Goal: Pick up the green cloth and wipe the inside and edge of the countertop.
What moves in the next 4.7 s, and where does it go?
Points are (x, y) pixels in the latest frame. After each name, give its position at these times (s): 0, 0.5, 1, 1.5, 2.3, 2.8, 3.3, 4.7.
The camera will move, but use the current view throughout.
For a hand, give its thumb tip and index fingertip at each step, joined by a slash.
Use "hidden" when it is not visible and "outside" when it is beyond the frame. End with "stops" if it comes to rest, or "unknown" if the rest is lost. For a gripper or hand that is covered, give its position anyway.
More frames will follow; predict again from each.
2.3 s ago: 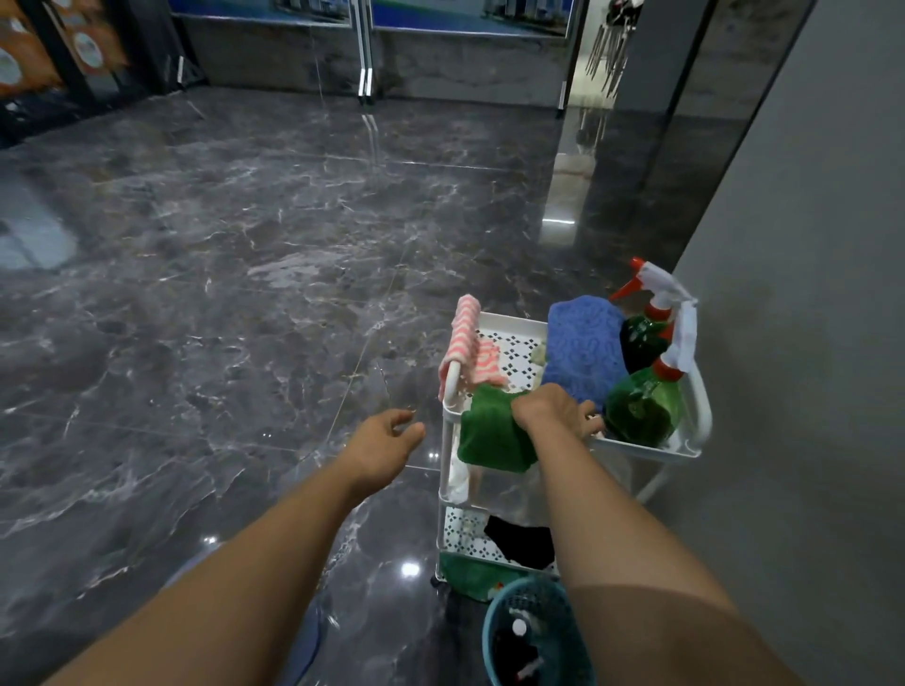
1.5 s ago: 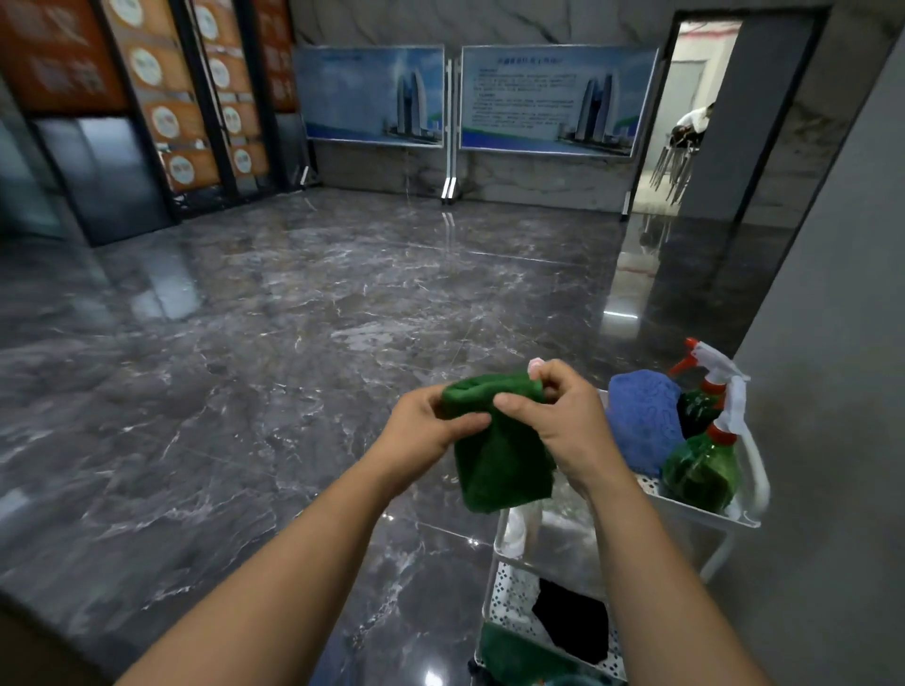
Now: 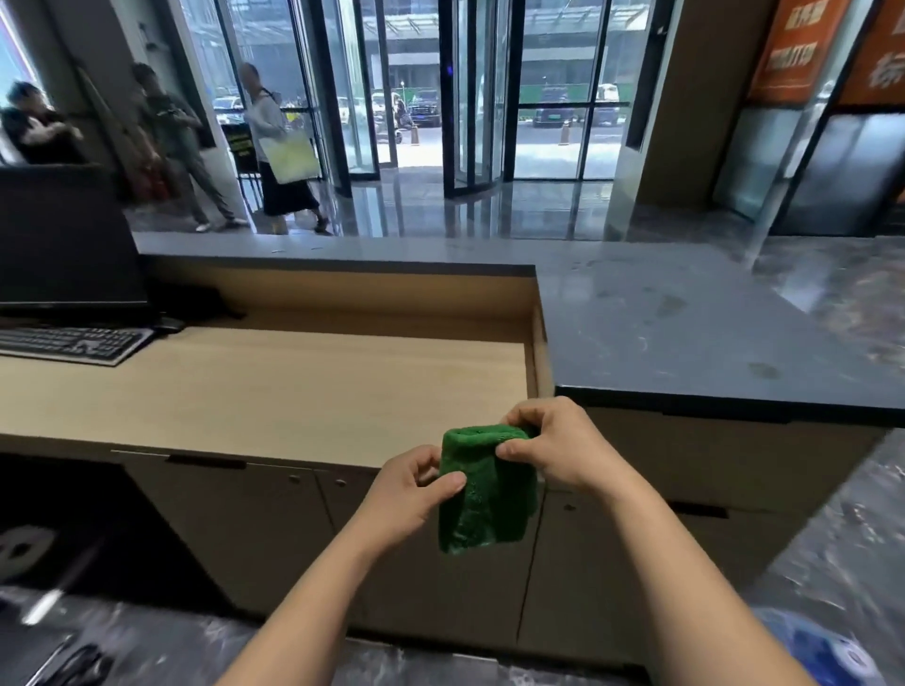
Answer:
green cloth: (485, 489) (431, 444) (430, 437) (421, 435) (400, 431) (495, 439) (462, 445) (391, 419)
left hand: (458, 479)/(461, 473) (417, 428)/(411, 432) (409, 407)/(401, 408) (360, 434)/(363, 396) (358, 450)/(365, 409) (365, 453)/(366, 412) (366, 452)/(363, 419) (360, 404)/(353, 397)
right hand: (493, 450)/(498, 445) (437, 413)/(441, 410) (433, 398)/(434, 394) (428, 434)/(434, 418) (372, 410)/(381, 395) (471, 417)/(488, 396) (434, 428)/(446, 406) (365, 395)/(387, 382)

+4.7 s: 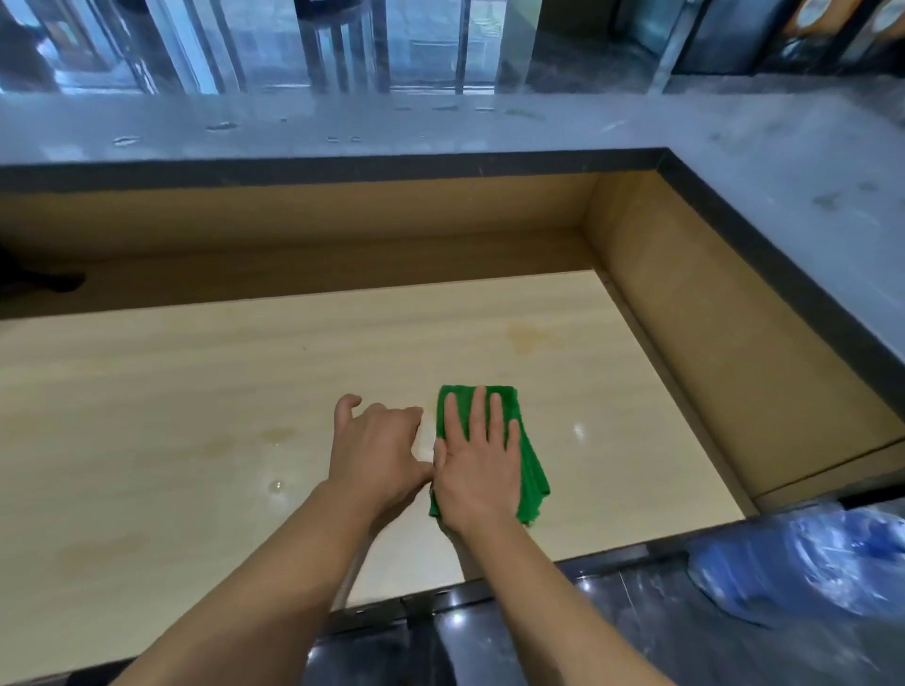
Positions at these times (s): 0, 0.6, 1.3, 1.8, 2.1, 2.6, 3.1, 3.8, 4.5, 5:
green cloth: (485, 453) (617, 387) (608, 355) (487, 358) (587, 325) (467, 318) (579, 284) (559, 267) (458, 271) (491, 269)
left hand: (438, 449)/(415, 436) (444, 438)/(415, 373) (453, 419)/(412, 376) (454, 386)/(415, 325) (455, 361)/(409, 308) (449, 370)/(403, 309) (445, 373)/(402, 306) (442, 370)/(399, 297) (444, 367)/(402, 295) (383, 359)/(347, 282)
right hand: (444, 433)/(454, 389) (585, 363)/(601, 332) (578, 335)/(587, 307) (452, 346)/(454, 309) (557, 308)/(566, 280) (432, 304)/(440, 272) (554, 266)/(564, 264) (529, 256)/(536, 233) (431, 265)/(425, 238) (458, 258)/(475, 235)

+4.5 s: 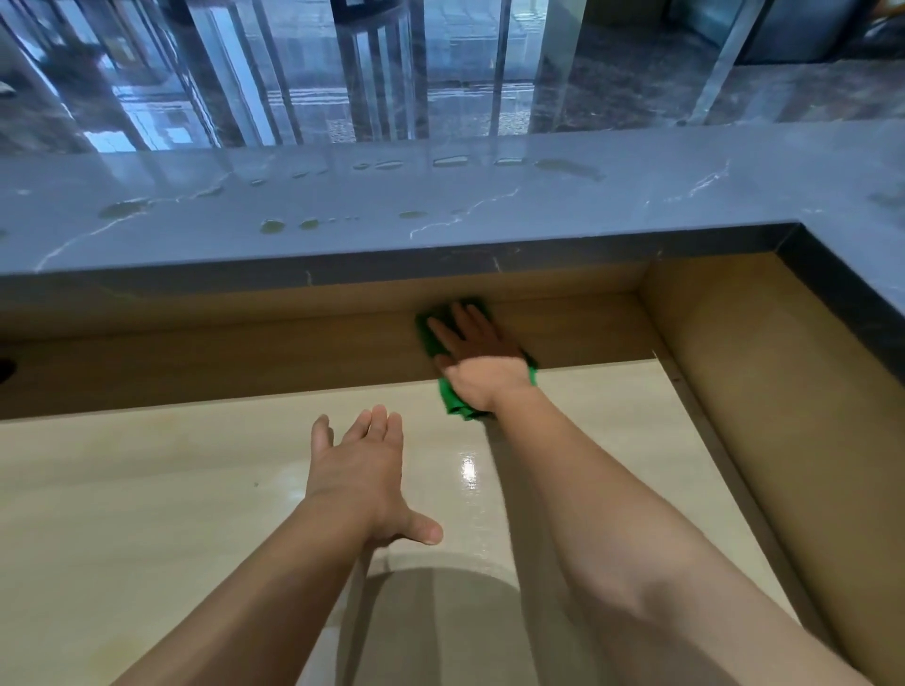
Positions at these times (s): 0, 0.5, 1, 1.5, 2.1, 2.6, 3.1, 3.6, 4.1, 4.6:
green cloth: (472, 359) (517, 357) (211, 413) (477, 390) (223, 475) (462, 489) (200, 549) (476, 549) (209, 611) (507, 603)
left hand: (443, 526)/(394, 403) (351, 531)/(317, 396) (180, 549)/(160, 464) (175, 558)/(160, 467) (103, 606)/(122, 493) outside/(99, 563) outside/(81, 625) outside/(101, 615) outside/(93, 626) outside/(92, 631)
right hand: (437, 353)/(431, 314) (473, 342)/(497, 308) (148, 414)/(154, 380) (437, 373)/(456, 340) (166, 472)/(176, 417) (416, 465)/(445, 418) (144, 549)/(156, 485) (428, 518)/(461, 466) (151, 611)/(165, 536) (458, 571)/(495, 513)

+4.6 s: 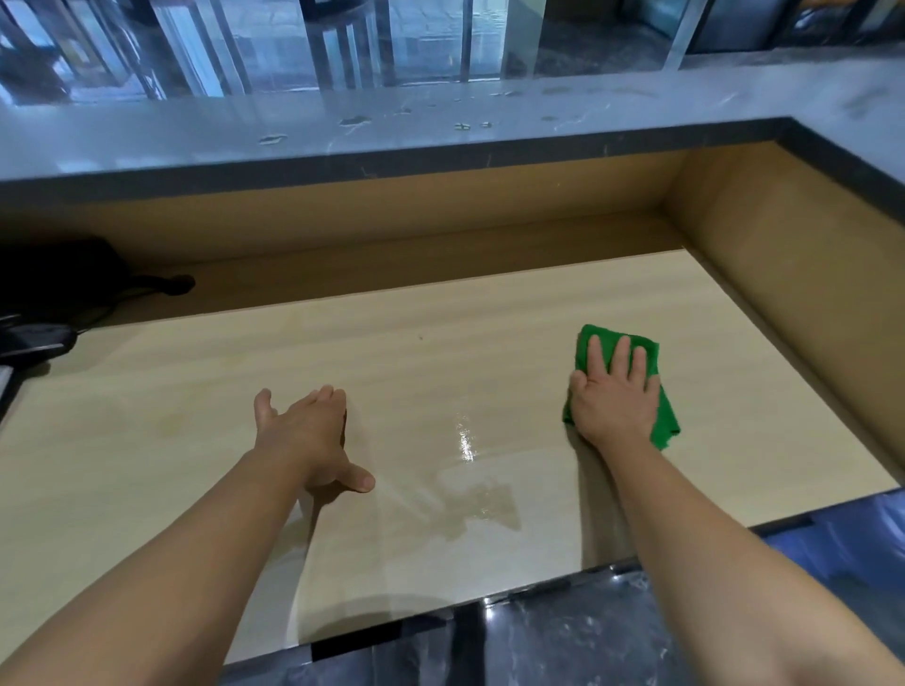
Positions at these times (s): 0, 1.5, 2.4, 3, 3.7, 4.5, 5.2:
green cloth: (619, 386) (435, 499) (525, 525) (639, 475) (434, 533) (388, 473) (155, 583)
left hand: (381, 476)/(342, 421) (389, 579)/(364, 481) (394, 579)/(365, 488) (390, 578)/(361, 485) (234, 589)/(239, 477) (41, 663)/(42, 610) outside
right hand: (583, 370)/(600, 336) (392, 505)/(388, 448) (472, 504)/(497, 449) (596, 454)/(611, 408) (380, 510)/(414, 456) (343, 466)/(361, 413) (79, 587)/(109, 514)

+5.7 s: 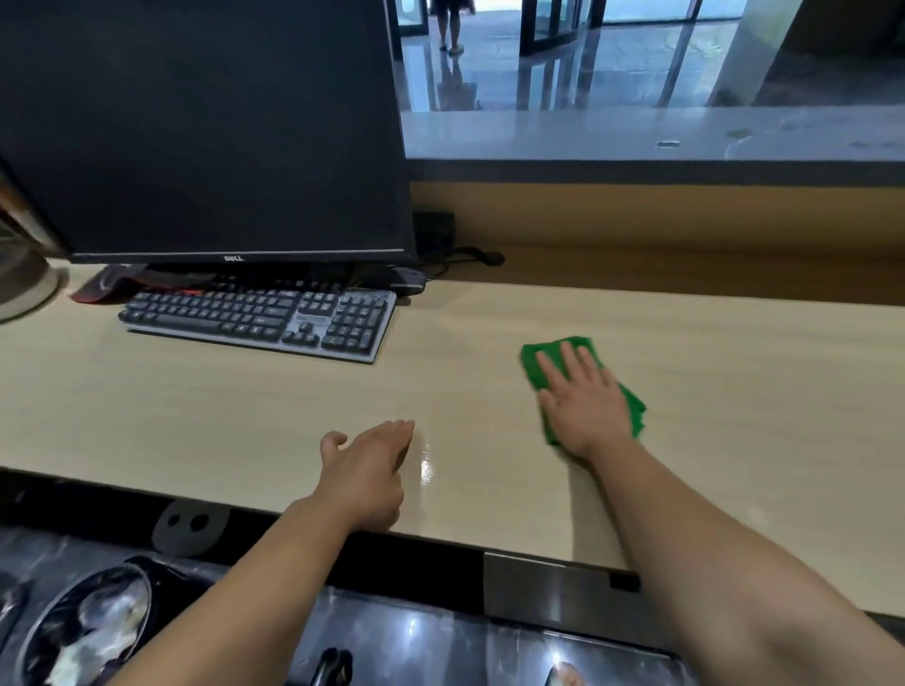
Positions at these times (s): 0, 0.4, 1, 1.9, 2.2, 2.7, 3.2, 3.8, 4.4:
green cloth: (580, 392) (690, 437) (511, 369) (500, 330) (594, 319) (586, 318) (587, 291) (575, 280) (565, 312)
left hand: (379, 471)/(407, 441) (418, 446)/(441, 407) (458, 411)/(447, 382) (511, 429)/(494, 378) (511, 430)/(485, 379) (513, 428)/(487, 373) (504, 432)/(484, 402) (503, 429)/(487, 395) (508, 427)/(483, 403)
right hand: (540, 386)/(542, 348) (646, 416)/(670, 381) (479, 367)/(472, 332) (468, 331)/(463, 303) (567, 307)/(568, 282) (549, 306)/(560, 278) (561, 282)/(557, 270) (544, 274)/(544, 249) (539, 315)/(528, 288)

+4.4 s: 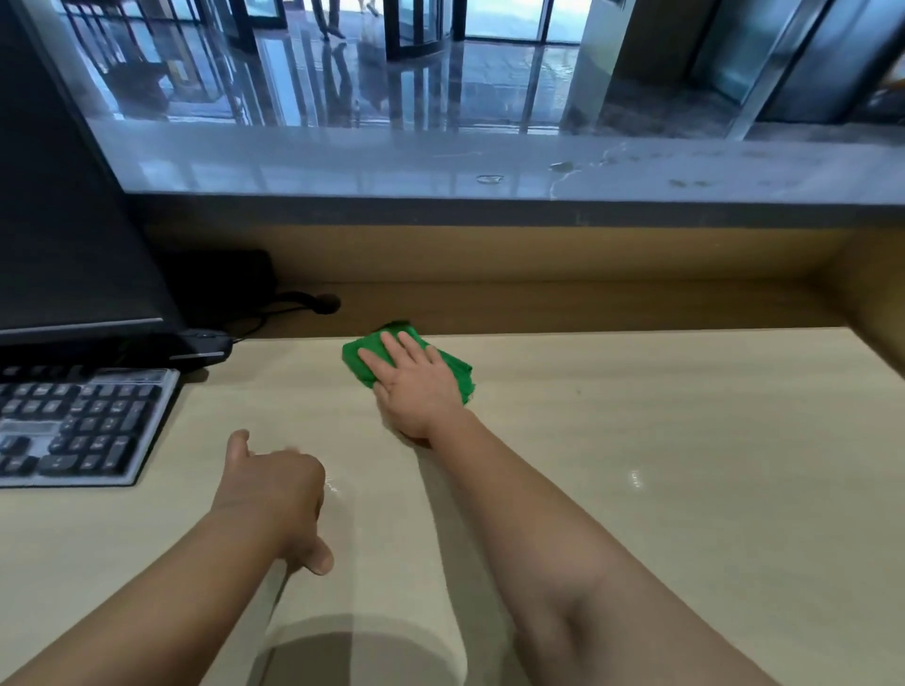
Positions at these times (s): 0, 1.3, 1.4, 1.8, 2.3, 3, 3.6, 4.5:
green cloth: (407, 371) (503, 669) outside (543, 652) (609, 333) (509, 90) (471, 178) (575, 159)
left hand: (331, 551)/(299, 519) (291, 664)/(287, 541) (296, 667)/(296, 540) (309, 639)/(318, 515) (391, 365)/(365, 254) (425, 159)/(394, 109) (348, 175)/(327, 163) (341, 185)/(341, 151)
right hand: (375, 379)/(362, 345) outside/(470, 645) outside/(501, 678) (482, 633)/(508, 598) (574, 290)/(568, 283) (527, 80)/(510, 78) (421, 156)/(432, 129) (542, 142)/(551, 110)

